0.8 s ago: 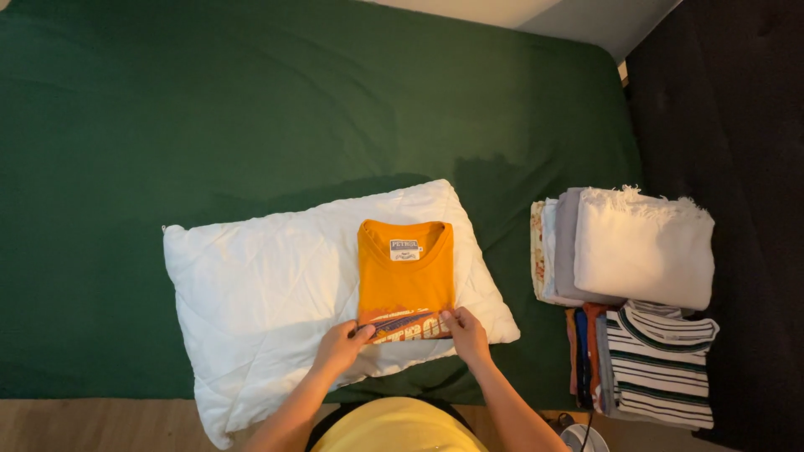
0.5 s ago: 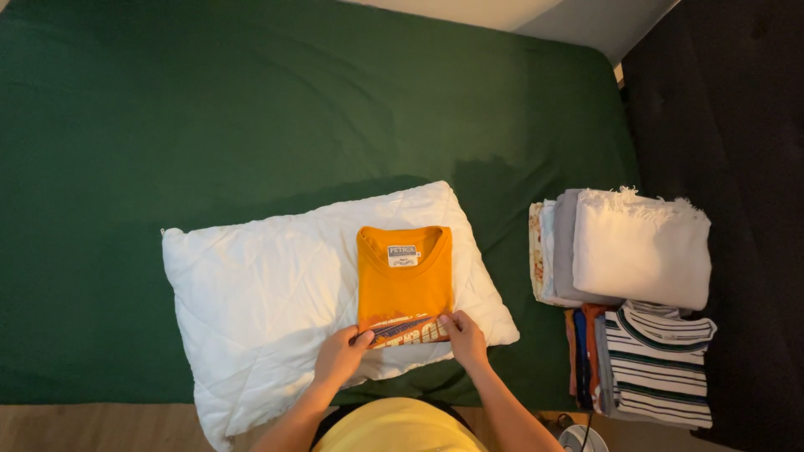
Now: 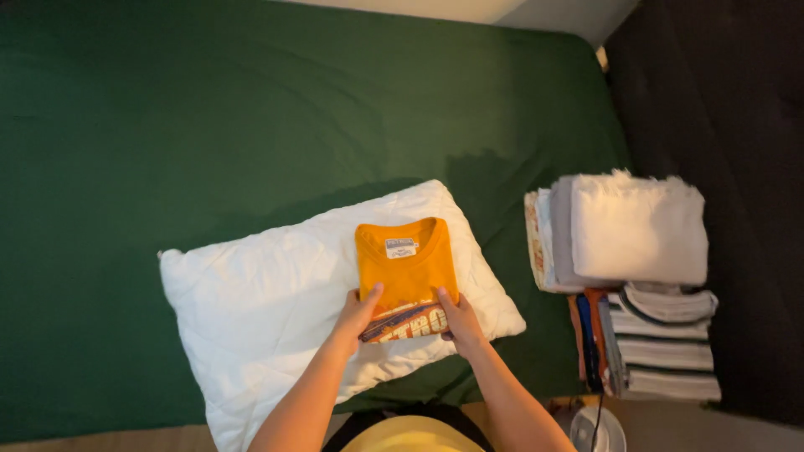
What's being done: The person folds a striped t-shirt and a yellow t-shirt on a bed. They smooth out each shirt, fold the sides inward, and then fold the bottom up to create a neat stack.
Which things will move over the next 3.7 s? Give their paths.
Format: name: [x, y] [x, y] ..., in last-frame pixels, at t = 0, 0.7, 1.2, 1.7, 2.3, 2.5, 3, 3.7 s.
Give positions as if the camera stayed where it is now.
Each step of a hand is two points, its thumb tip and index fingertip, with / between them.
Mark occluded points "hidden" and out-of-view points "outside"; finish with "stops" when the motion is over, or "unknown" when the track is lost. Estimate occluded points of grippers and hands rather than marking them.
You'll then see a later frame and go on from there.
folded yellow t-shirt: [407, 280] [612, 334] [678, 372] [725, 369] [698, 353] stops
left hand: [383, 281]/[366, 293] [597, 359]/[588, 350] [699, 404]/[658, 364] [753, 425]/[758, 369] [727, 431]/[717, 370] [721, 425]/[716, 367] [714, 424]/[714, 366] [713, 424]/[711, 365]
right hand: [440, 285]/[439, 298] [676, 375]/[680, 357] [735, 415]/[730, 408] [741, 412]/[762, 383] [708, 388]/[715, 359] [706, 385]/[713, 357] [705, 385]/[710, 357] [701, 385]/[707, 356]

